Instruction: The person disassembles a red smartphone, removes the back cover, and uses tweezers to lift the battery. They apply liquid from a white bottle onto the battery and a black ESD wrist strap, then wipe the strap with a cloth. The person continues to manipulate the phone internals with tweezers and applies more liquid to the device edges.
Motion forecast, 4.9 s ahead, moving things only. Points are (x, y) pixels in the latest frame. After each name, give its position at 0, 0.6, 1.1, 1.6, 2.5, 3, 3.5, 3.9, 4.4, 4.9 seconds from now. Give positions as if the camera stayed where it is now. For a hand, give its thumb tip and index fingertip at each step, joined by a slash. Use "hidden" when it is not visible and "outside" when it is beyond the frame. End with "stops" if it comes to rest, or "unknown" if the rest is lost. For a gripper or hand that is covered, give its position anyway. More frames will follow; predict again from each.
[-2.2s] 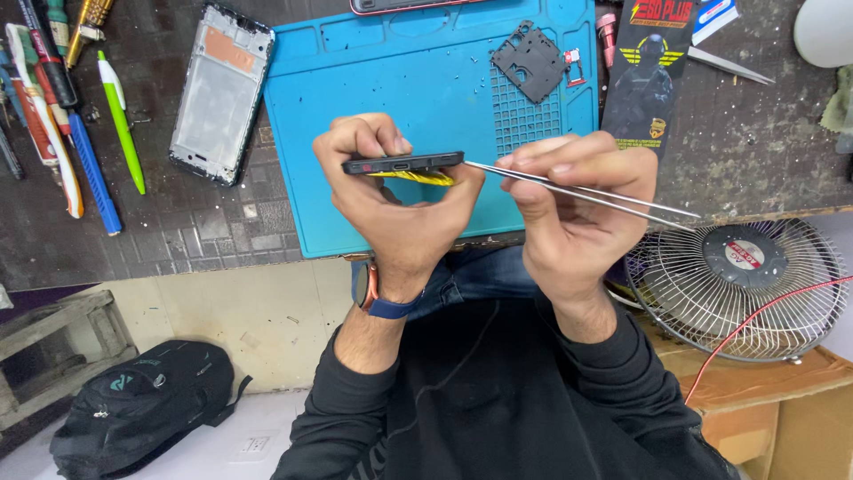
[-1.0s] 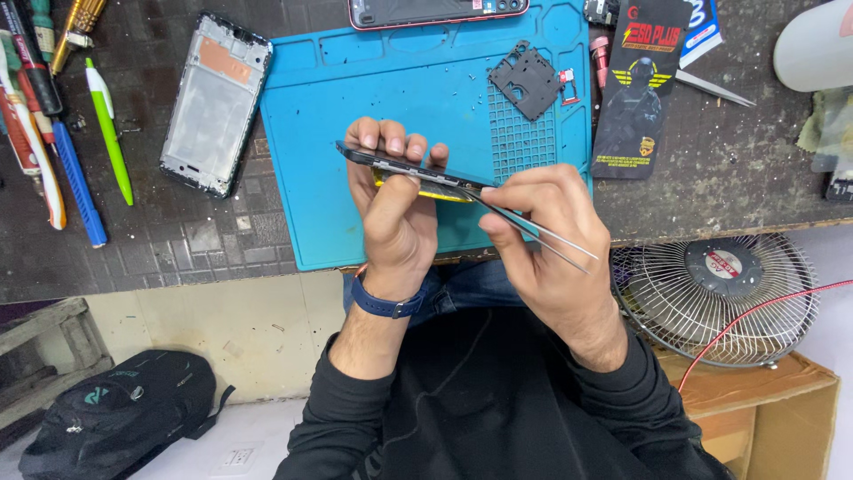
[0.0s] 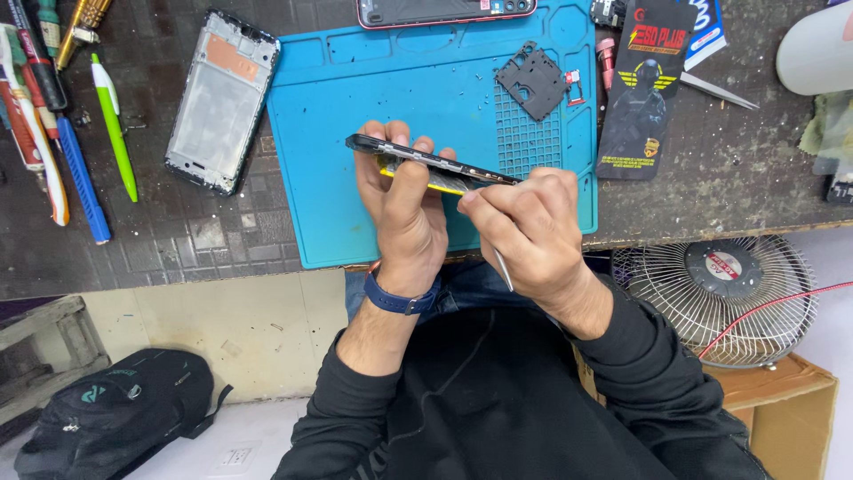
long pointed steel tweezers: (497, 256) (521, 197) (484, 191) (465, 255) (533, 220) (498, 229) (489, 261) (479, 267) (613, 254) (737, 168)
right hand: (467, 201)/(468, 200) (461, 194)/(470, 174) (435, 183)/(466, 180) (435, 196)/(445, 203) (489, 202)/(520, 201) (465, 210)/(489, 209) (460, 203)/(469, 209) (462, 200)/(467, 210) (566, 201)/(616, 199) (826, 98)/outside

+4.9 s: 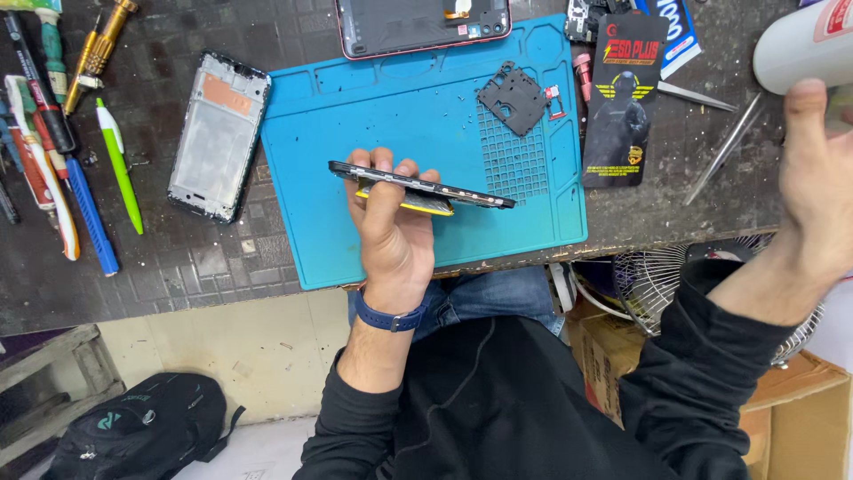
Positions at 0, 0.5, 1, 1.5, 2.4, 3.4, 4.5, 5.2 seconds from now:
opened smartphone with yellow-edged battery: (421, 188) (436, 193) (429, 186) (434, 177) (427, 179) (430, 177) (421, 178) (416, 182)
white plastic bottle with red label: (810, 47) (829, 46) (455, 216) (349, 246) (339, 232) (382, 180) outside (800, 24)
left hand: (401, 177)/(366, 168) (410, 175)/(396, 156) (407, 160)/(404, 149) (399, 149)/(396, 142) (400, 142)/(407, 137) (400, 142)/(409, 127) (387, 163)/(393, 144) (388, 164)/(392, 160)
right hand: (788, 96)/(813, 68) (767, 47)/outside (535, 84)/(494, 93) (526, 61)/(462, 77) (453, 102)/(433, 113) (462, 104)/(457, 114) (806, 81)/outside (735, 124)/(772, 99)

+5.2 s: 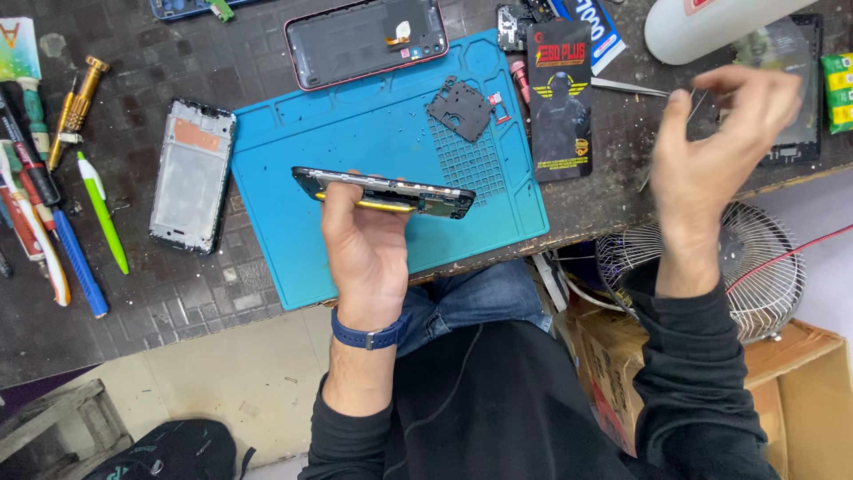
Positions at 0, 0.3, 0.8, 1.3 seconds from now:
opened smartphone with yellow-edged battery: (384, 193) (382, 193) (386, 193) (393, 210)
flat metal pry tool: (630, 88) (636, 103) (689, 129) (471, 240)
left hand: (356, 179)/(360, 176) (353, 180)/(360, 182) (358, 186)/(355, 179) (373, 202)/(341, 192)
right hand: (672, 112)/(698, 87) (640, 117)/(649, 112) (708, 146)/(727, 137) (481, 239)/(504, 232)

